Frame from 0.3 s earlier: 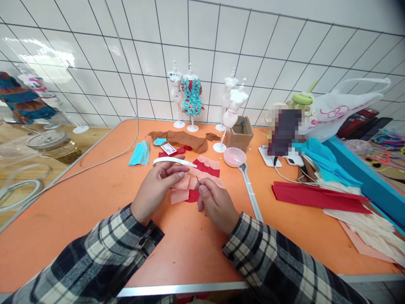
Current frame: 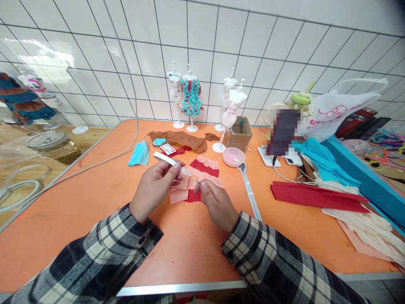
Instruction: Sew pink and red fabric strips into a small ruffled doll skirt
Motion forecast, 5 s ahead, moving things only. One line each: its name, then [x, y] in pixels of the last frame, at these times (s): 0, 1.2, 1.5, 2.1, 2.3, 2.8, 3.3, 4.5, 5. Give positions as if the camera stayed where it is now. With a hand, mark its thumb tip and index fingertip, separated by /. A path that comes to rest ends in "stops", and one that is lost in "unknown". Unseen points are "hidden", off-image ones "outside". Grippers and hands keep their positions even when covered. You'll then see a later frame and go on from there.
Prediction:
white tape strip: [172, 162] [179, 167] [176, 163] [179, 164] [180, 165] [180, 164] [179, 164] [188, 169] [182, 163]
black thread snips: [199, 183] [206, 185] [200, 183] [194, 188] [194, 187] [194, 187] [193, 186] [210, 184] [211, 179]
left hand: [185, 162]/[183, 167] [195, 182]/[191, 173] [189, 175]/[184, 164] [191, 181]/[187, 164] [192, 181]/[188, 165] [192, 181]/[188, 164] [191, 182]/[187, 162] [200, 189]/[196, 173] [194, 177]/[189, 165]
right hand: [201, 182]/[196, 194] [189, 191]/[191, 193] [197, 184]/[192, 193] [194, 190]/[195, 201] [194, 190]/[195, 201] [193, 189]/[196, 201] [193, 188]/[196, 200] [194, 189]/[199, 192] [200, 181]/[199, 180]

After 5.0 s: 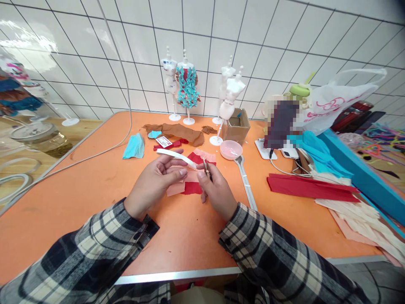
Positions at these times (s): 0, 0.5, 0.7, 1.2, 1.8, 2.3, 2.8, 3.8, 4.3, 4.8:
white tape strip: [178, 155] [169, 155] [169, 158] [172, 163] [175, 164] [175, 164] [175, 165] [165, 151] [180, 160] [184, 166]
black thread snips: [208, 171] [197, 174] [199, 199] [187, 181] [187, 183] [188, 183] [188, 183] [200, 181] [206, 179] [205, 181]
left hand: [190, 169]/[185, 158] [172, 150]/[173, 155] [173, 149]/[173, 155] [175, 149]/[175, 155] [180, 152]/[177, 159] [179, 153]/[175, 160] [179, 153]/[176, 159] [182, 160]/[172, 143] [193, 178]/[184, 154] [194, 186]/[192, 162]
right hand: [196, 173]/[196, 173] [197, 171]/[192, 181] [190, 179]/[190, 189] [187, 186]/[190, 193] [187, 186]/[191, 194] [187, 186]/[191, 195] [186, 186]/[189, 194] [192, 179]/[190, 189] [191, 182]/[192, 183] [191, 187]/[195, 192]

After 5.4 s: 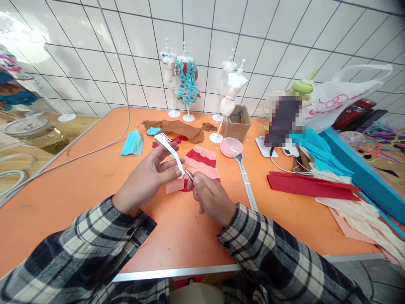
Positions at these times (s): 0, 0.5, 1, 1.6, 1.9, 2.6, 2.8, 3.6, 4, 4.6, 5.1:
white tape strip: [173, 153] [175, 154] [179, 156] [175, 152] [175, 151] [176, 152] [176, 153] [181, 158] [175, 153] stops
black thread snips: [190, 177] [189, 179] [190, 178] [191, 176] [191, 177] [191, 176] [191, 176] [208, 177] [201, 177] [191, 176] [193, 174]
left hand: [187, 171]/[181, 147] [188, 174]/[181, 148] [192, 178]/[184, 151] [191, 176]/[181, 144] [192, 176]/[182, 144] [192, 175]/[181, 144] [193, 176]/[181, 144] [201, 183]/[188, 147] [192, 176]/[180, 142] [193, 179]/[182, 142] [195, 180]/[183, 143]
right hand: [193, 179]/[191, 191] [192, 180]/[192, 193] [189, 183]/[188, 189] [190, 182]/[190, 188] [190, 181]/[190, 188] [190, 182]/[190, 189] [190, 181]/[191, 190] [194, 178]/[195, 180] unknown

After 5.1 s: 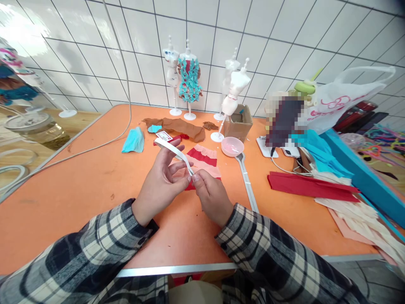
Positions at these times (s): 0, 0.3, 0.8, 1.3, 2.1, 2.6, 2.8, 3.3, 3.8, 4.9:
white tape strip: [178, 152] [178, 152] [173, 149] [181, 155] [178, 153] [178, 153] [179, 154] [173, 149] [180, 155] [176, 163]
black thread snips: [193, 172] [194, 171] [195, 169] [212, 172] hidden hidden hidden hidden [211, 175] [204, 177]
left hand: [196, 179]/[184, 141] [197, 178]/[184, 141] [193, 173]/[179, 136] [199, 179]/[186, 143] [196, 179]/[185, 140] [197, 180]/[185, 140] [197, 181]/[185, 140] [195, 177]/[179, 137] [198, 182]/[187, 143] [191, 174]/[182, 169]
right hand: [193, 176]/[196, 188] [193, 176]/[196, 188] [196, 172]/[193, 179] [197, 174]/[199, 172] [194, 174]/[193, 188] [194, 173]/[197, 187] [194, 174]/[197, 188] [193, 174]/[193, 183] [196, 175]/[196, 176] [189, 180]/[193, 184]

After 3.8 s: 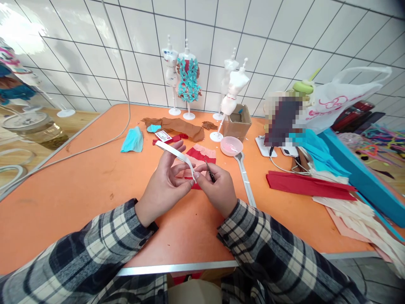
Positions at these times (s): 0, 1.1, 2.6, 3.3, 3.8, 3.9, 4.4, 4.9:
white tape strip: [180, 155] [175, 163] [182, 151] [178, 148] stops
black thread snips: [210, 174] [203, 176] hidden [193, 175] [193, 175] [192, 175] hidden hidden
left hand: [198, 181]/[187, 143] [191, 173]/[181, 168] [193, 171]/[181, 139] [192, 175]/[177, 130] [193, 176]/[180, 132] [194, 176]/[180, 132] [196, 178]/[177, 131] [197, 176]/[174, 129]
right hand: [195, 175]/[195, 175] [188, 179]/[192, 184] unknown

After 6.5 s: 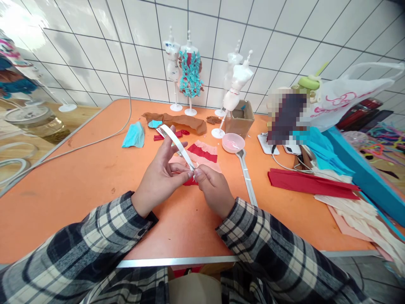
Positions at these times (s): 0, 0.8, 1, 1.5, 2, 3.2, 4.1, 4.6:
white tape strip: [178, 144] [177, 144] [177, 144] [177, 144] [176, 143] [168, 143] [175, 150] [177, 151]
left hand: [199, 173]/[175, 125] [195, 174]/[169, 123] [197, 175]/[174, 125] [198, 175]/[174, 125] [198, 175]/[169, 125] [185, 159]/[162, 120] [191, 164]/[177, 132] [190, 164]/[176, 130]

